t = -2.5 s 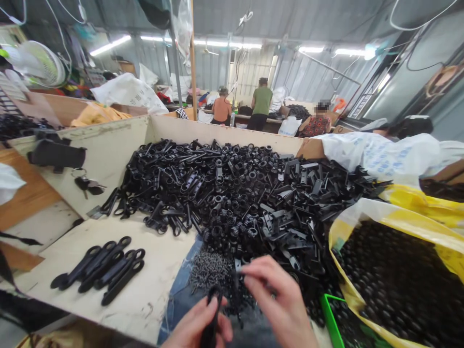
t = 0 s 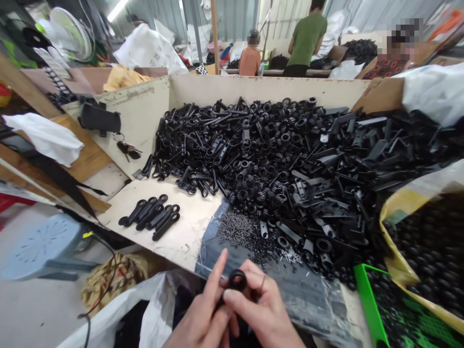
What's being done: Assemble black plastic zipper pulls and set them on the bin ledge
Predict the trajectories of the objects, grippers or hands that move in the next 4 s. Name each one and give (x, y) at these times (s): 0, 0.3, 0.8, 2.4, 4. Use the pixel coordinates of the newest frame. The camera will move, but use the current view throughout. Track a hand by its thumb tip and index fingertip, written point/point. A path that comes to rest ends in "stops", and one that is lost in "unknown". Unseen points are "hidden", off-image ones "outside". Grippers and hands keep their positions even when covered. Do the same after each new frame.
black plastic zipper pull: (233, 288) (185, 253) (146, 220) (161, 219) (161, 219)
left hand: (231, 295)/(224, 253) (190, 256)/(189, 239) (158, 215)/(160, 212) (233, 177)/(238, 175) (219, 245)/(235, 239)
right hand: (223, 287)/(227, 304) (221, 260)/(219, 244) (252, 210)/(250, 207) unknown

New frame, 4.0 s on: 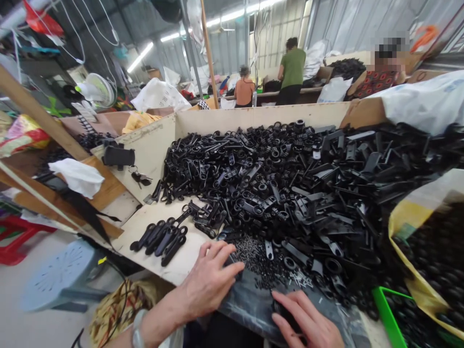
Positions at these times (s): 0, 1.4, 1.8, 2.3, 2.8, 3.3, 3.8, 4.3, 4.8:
black plastic zipper pull: (234, 266) (245, 315) (246, 318) (246, 330) (251, 333) (248, 335) (241, 335) (174, 311) (220, 316)
left hand: (226, 268)/(242, 262) (254, 299)/(260, 287) (257, 341)/(263, 315) outside/(269, 324) (256, 338)/(264, 324) (249, 341)/(257, 325) (248, 334)/(259, 344) (176, 298)/(185, 286) (229, 303)/(230, 299)
right hand: (281, 316)/(273, 296) (261, 305)/(256, 287) (259, 322)/(251, 301) (262, 332)/(252, 313) (268, 343)/(255, 323) outside/(251, 331) outside/(242, 329) (202, 247)/(197, 250) (246, 279)/(245, 286)

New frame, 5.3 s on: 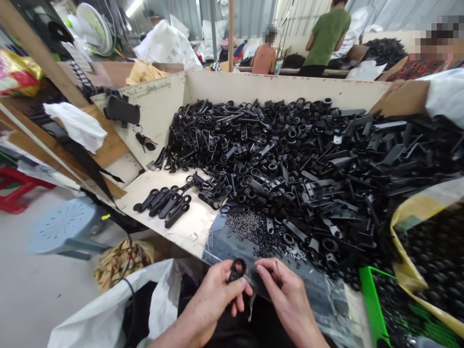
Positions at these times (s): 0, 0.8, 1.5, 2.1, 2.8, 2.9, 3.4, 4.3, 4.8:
black plastic zipper pull: (235, 276) (238, 286) (241, 271) (231, 264) (239, 286) (242, 291) (248, 292) (245, 281) (243, 277)
thin metal pin tool: (277, 268) (265, 288) (261, 253) (288, 266) hidden hidden hidden hidden hidden
left hand: (252, 278)/(248, 277) (256, 296)/(254, 290) (240, 270)/(246, 269) (251, 256)/(247, 268) (257, 264)/(248, 276) (258, 267)/(245, 286) (258, 290)/(260, 272) (244, 292)/(251, 283) (246, 278)/(248, 280)
right hand: (261, 264)/(256, 270) (250, 280)/(238, 269) (260, 252)/(256, 257) (261, 262)/(253, 269) (263, 273)/(257, 274) (265, 276)/(259, 273) (271, 280)/(268, 278) (253, 282)/(254, 294) (257, 290)/(246, 284)

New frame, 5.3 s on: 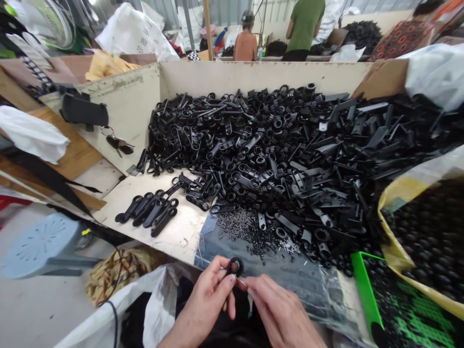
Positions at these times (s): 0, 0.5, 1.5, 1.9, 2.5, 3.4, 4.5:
black plastic zipper pull: (233, 273) (232, 273) (232, 272) (233, 274) (213, 261) (217, 257) (235, 251)
thin metal pin tool: (241, 280) (240, 280) (237, 278) (255, 261) (285, 233) (267, 222) hidden
left hand: (237, 272)/(236, 274) (236, 272)/(236, 274) (237, 268)/(236, 269) (241, 273)/(238, 266) (226, 250)/(218, 246) (228, 244)/(228, 242) (237, 244)/(234, 233)
right hand: (255, 292)/(240, 294) (252, 289)/(235, 279) (261, 300)/(240, 283) (257, 304)/(242, 286) (282, 239)/(276, 227) (271, 228)/(265, 232) (254, 278)/(246, 261)

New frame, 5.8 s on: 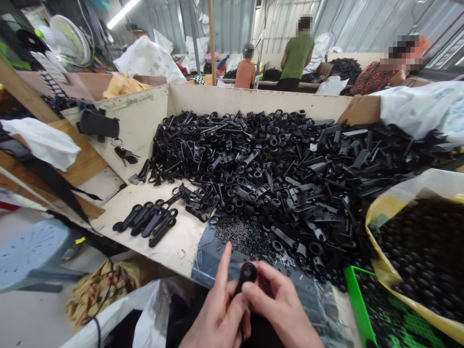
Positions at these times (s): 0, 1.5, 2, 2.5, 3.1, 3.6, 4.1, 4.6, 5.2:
black plastic zipper pull: (245, 283) (251, 290) (240, 279) (190, 254) (168, 236) stops
black plastic zipper pull: (196, 213) (196, 213) (196, 213) (196, 213) (214, 223) (229, 292) (233, 265) (246, 293) (243, 296)
thin metal pin tool: hidden (270, 288) (262, 274) (247, 241) (236, 213) (254, 218) (275, 224) hidden hidden
left hand: (245, 283)/(229, 247) (243, 299)/(251, 305) (242, 287)/(245, 293) (188, 264)/(193, 251) (166, 232)/(169, 224) (234, 266)/(241, 266) (237, 258)/(236, 246) (248, 280)/(249, 263) (254, 297)/(255, 281)
right hand: (245, 282)/(242, 276) (247, 292)/(241, 285) (243, 277)/(237, 286) (206, 253)/(206, 258) (226, 230)/(228, 234) (264, 256)/(261, 260) (268, 233)/(267, 237) (259, 278)/(252, 260) (261, 293)/(248, 279)

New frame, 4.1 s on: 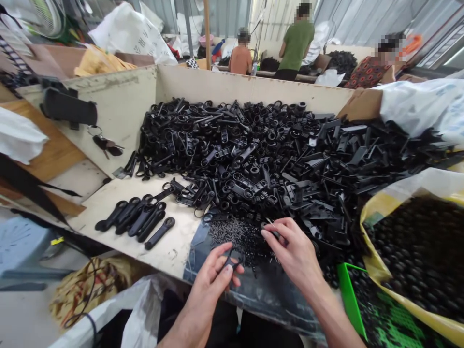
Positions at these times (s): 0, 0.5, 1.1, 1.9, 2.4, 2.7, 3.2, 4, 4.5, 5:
black plastic zipper pull: (228, 268) (242, 300) (238, 301) (239, 312) (232, 286) (231, 300) (227, 314) (201, 253) (205, 253) (211, 278)
thin metal pin tool: (271, 223) hidden hidden hidden hidden (257, 273) (248, 275) (237, 251) (234, 251) hidden
left hand: (232, 260)/(231, 246) (244, 286)/(245, 265) (250, 303)/(251, 284) (253, 308)/(257, 301) (234, 297)/(248, 279) (244, 310)/(245, 290) (244, 309)/(242, 294) (203, 252)/(205, 256) (204, 252)/(206, 256) (216, 271)/(219, 278)
right hand: (264, 232)/(263, 236) (255, 281)/(248, 263) (257, 297)/(244, 284) (260, 324)/(251, 285) (250, 285)/(240, 273) (244, 280)/(233, 274) (237, 289)/(226, 279) (240, 253)/(242, 263) (234, 251)/(233, 260) (228, 267)/(225, 277)

